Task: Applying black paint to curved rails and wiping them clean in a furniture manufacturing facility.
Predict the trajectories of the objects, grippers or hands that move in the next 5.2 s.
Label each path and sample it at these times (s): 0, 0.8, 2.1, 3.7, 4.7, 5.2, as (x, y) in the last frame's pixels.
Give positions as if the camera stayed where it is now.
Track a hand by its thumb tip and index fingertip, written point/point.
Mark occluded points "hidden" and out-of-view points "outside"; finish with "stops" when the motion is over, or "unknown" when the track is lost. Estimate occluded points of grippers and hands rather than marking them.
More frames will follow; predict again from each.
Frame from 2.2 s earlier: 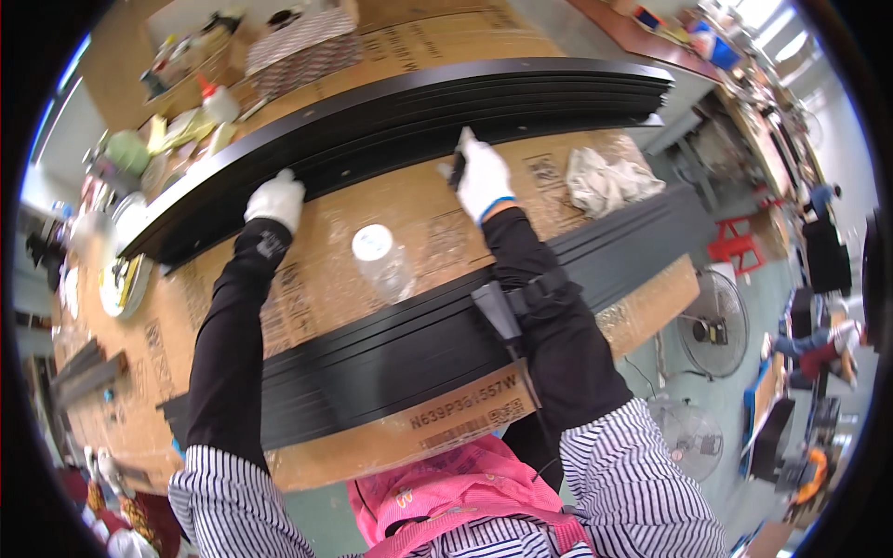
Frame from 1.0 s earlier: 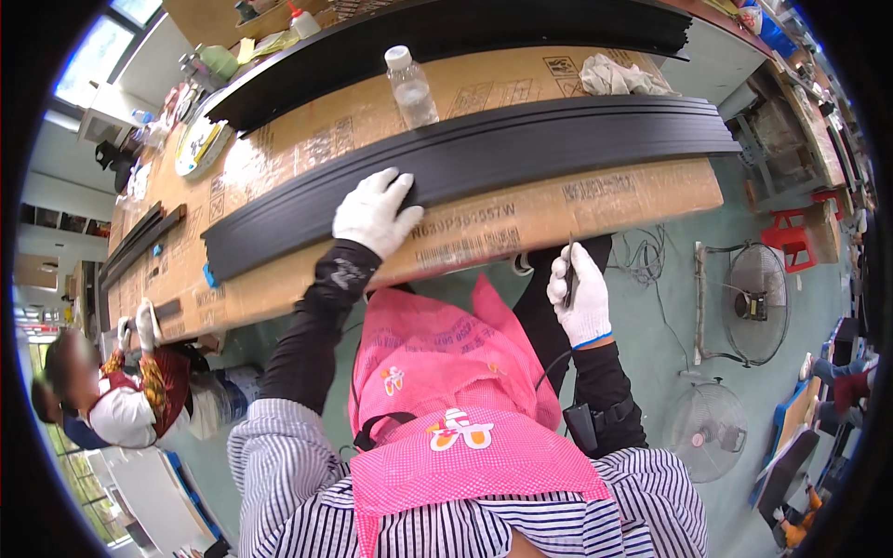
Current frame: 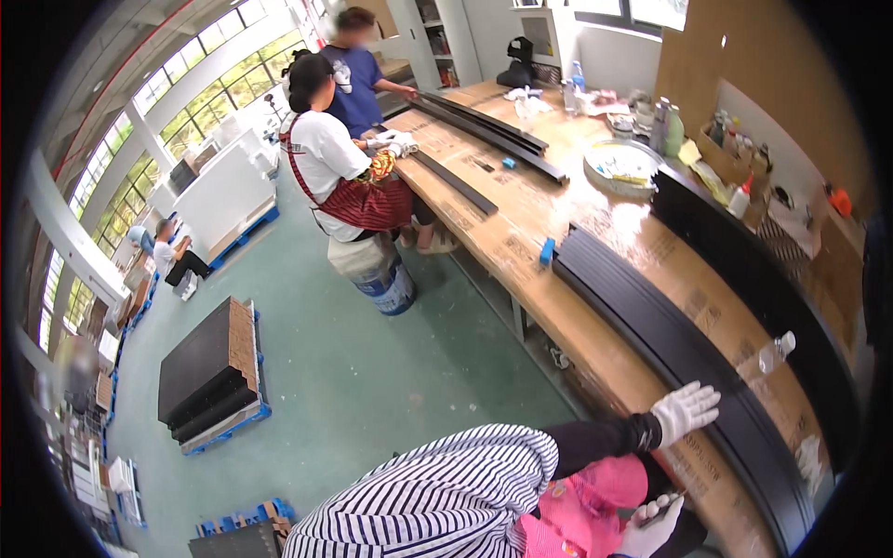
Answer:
long black rail with holes: (687, 418) (681, 410) (682, 434) (595, 454) (604, 446) (613, 462)
left hand: (694, 423)/(715, 410) (692, 431)/(701, 424) (675, 434)/(675, 432) (472, 364)/(484, 353) (524, 360)/(542, 351) (512, 345)/(530, 336)
right hand: (682, 498)/(677, 492) (744, 449)/(732, 463) (725, 472)/(722, 455) (754, 513)/(761, 509) (688, 484)/(693, 481) unknown

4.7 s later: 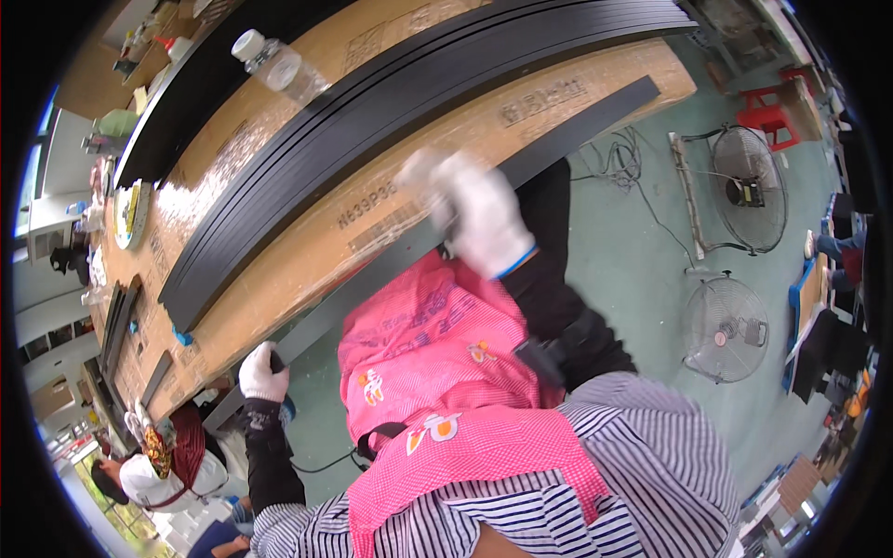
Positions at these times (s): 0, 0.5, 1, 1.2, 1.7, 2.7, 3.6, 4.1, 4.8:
long black rail with holes: (405, 251) (433, 232) (428, 233) (425, 235) (408, 244) (488, 199) (507, 172) (493, 176) (514, 155)
small scraper blade: hidden (694, 77) (678, 119) (672, 122) (600, 116) (591, 114) (577, 114) (510, 156) (347, 310)
left hand: (284, 366)/(274, 349) (272, 374)/(262, 357) (270, 368)/(256, 354) (267, 368)/(255, 356) (279, 365)/(270, 348) (327, 357)/(309, 343) (364, 302)/(339, 285) (357, 310)/(327, 301) (377, 305)/(351, 279)
right hand: (441, 201)/(439, 193) (708, 65)/(688, 55) (687, 95)/(680, 96) (681, 100)/(675, 101) (593, 116)/(596, 106) (589, 112)/(594, 101) (569, 114)/(575, 104) (507, 157)/(512, 143) (364, 312)/(354, 298)

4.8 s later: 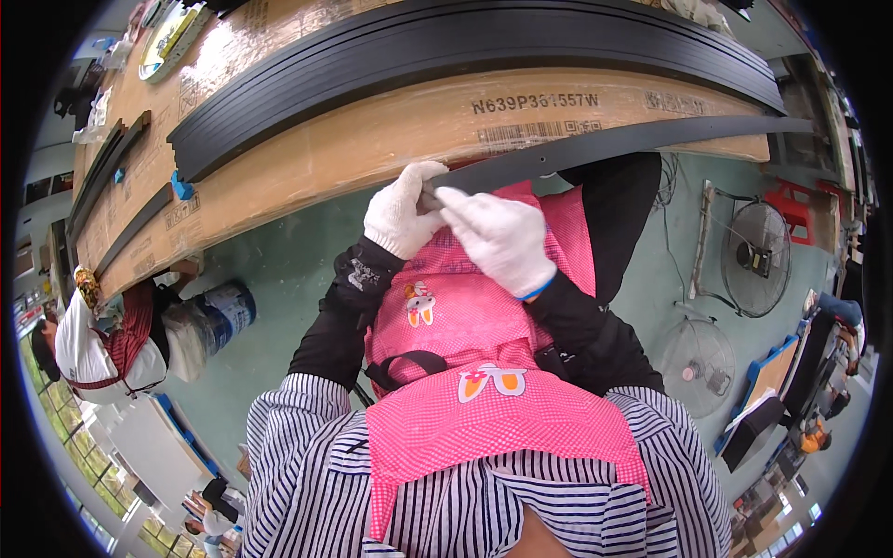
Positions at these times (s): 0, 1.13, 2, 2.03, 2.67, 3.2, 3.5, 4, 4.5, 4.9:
long black rail with holes: (656, 134) (670, 169) (670, 168) (673, 169) (665, 162) (618, 171) (542, 182) (535, 185) stops
small scraper blade: (435, 201) (659, 161) (680, 157) (698, 157) (456, 248) (612, 178) (669, 155) (609, 176) (610, 178) (590, 188)
left hand: (453, 210)/(435, 173) (485, 169)/(512, 229) (448, 153)/(509, 231) (448, 153)/(509, 231) (431, 147)/(494, 197) (412, 234)/(434, 249) (348, 247)/(371, 264) (347, 250)/(366, 271) stops
right hand: (454, 210)/(451, 190) (662, 172)/(663, 157) (680, 158)/(682, 145) (687, 158)/(689, 147) (513, 236)/(511, 212) (614, 167)/(615, 150) (674, 162)/(674, 143) (611, 189)/(608, 169) (618, 187)/(615, 167) (596, 200)/(592, 176)

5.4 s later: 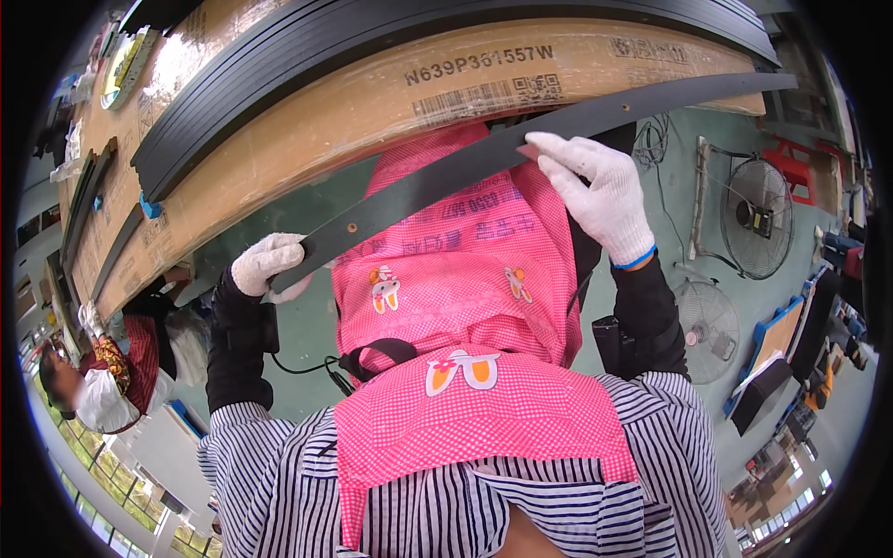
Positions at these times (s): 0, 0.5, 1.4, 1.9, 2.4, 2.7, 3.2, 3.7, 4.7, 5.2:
long black rail with holes: (493, 152) (492, 153) (493, 153) (491, 153) (491, 150) (498, 149) (526, 138) (420, 180) (409, 187) (410, 187)
small scraper blade: (532, 152) (528, 160) (529, 154) (528, 151) (561, 122) (527, 140) (568, 118) (683, 95) (561, 109) (571, 107)
left hand: (297, 247)/(328, 264) (299, 249)/(329, 265) (299, 249)/(329, 266) (299, 248)/(329, 265) (294, 240)/(325, 261) (299, 273)/(312, 247) (300, 188)/(354, 237) (259, 279)/(273, 292) (461, 175)/(445, 139) (464, 176)/(448, 137)
right hand: (545, 164)/(534, 142) (545, 167)/(529, 150) (543, 163)/(528, 144) (542, 158)/(527, 139) (559, 139)/(555, 114) (535, 151)/(534, 125) (569, 132)/(573, 110) (684, 94)/(690, 87) (563, 121)/(568, 102) (565, 120)/(565, 98)

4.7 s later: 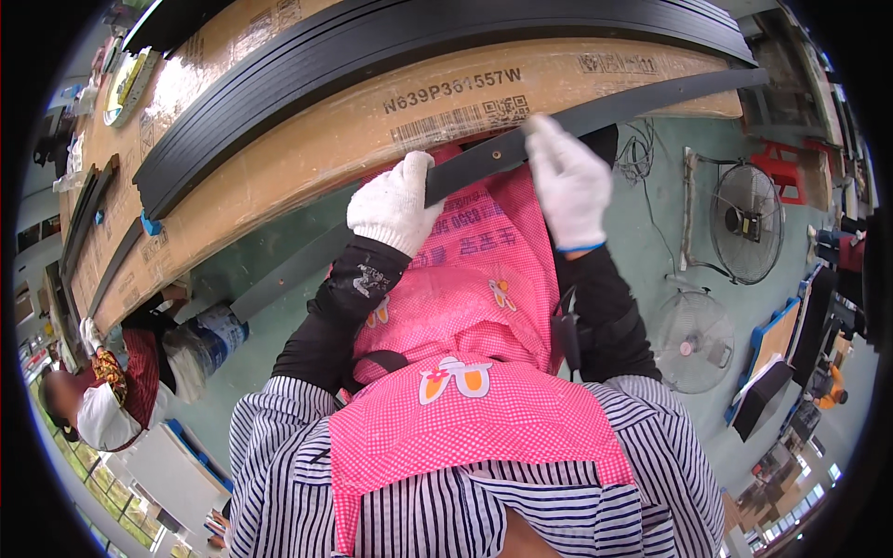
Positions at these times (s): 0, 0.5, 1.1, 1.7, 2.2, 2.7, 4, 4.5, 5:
long black rail with holes: (391, 209) (392, 209) (390, 207) (580, 123) (508, 164) (503, 173) hidden (511, 179) (514, 179)
small scraper blade: (530, 128) (539, 126) (519, 149) (499, 173) (525, 156) (569, 146) (533, 176) (542, 172) (554, 161)
left hand: (440, 197)/(424, 163) (443, 198)/(427, 161) (436, 192)/(423, 156) (424, 228)/(409, 176) (367, 271)/(356, 224) (363, 283)/(349, 237) unknown
right hand: (532, 140)/(536, 122) (534, 139)/(533, 118) (448, 204)/(440, 180) (511, 180)/(511, 159) (551, 168)/(548, 152) (576, 159)/(577, 137) (541, 187)/(540, 166) (549, 182)/(549, 160) (558, 172)/(559, 149)

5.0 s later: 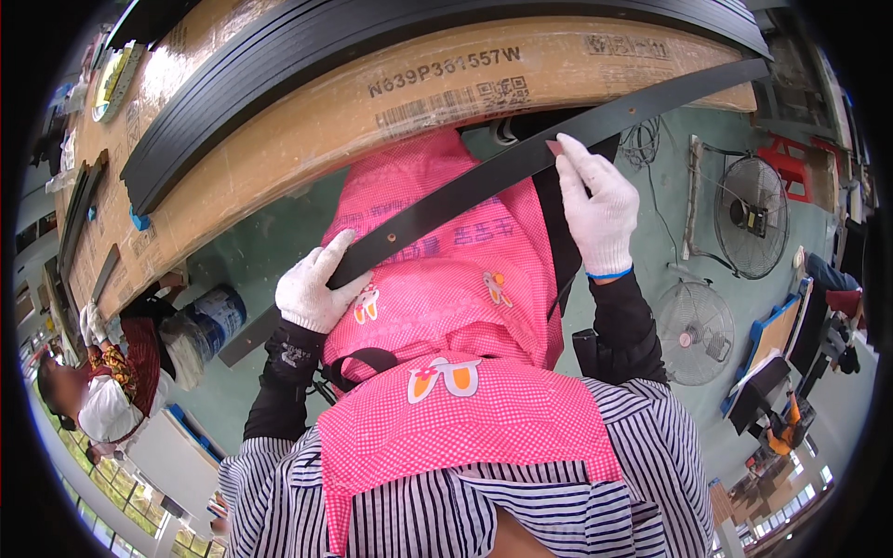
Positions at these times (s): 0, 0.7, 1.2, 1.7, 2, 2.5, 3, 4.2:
long black rail with holes: (512, 165) (517, 163) (517, 164) (518, 164) (516, 164) (517, 166) (517, 167) (487, 179)
small scraper blade: (555, 148) (516, 178) (512, 184) (515, 183) (516, 181) (513, 185) (515, 185) hidden
left hand: (363, 277)/(349, 230) (367, 275)/(352, 228) (367, 276)/(354, 231) (367, 276)/(355, 230) (367, 276)/(355, 230) (369, 277)/(355, 230) (368, 278)/(355, 230) (344, 291)/(326, 246)
right hand: (559, 160)/(562, 136) (522, 192)/(520, 167) (520, 197)/(518, 175) (522, 197)/(519, 173) (524, 195)/(521, 171) (521, 197)/(519, 174) (522, 200)/(518, 177) (580, 134)/(580, 128)

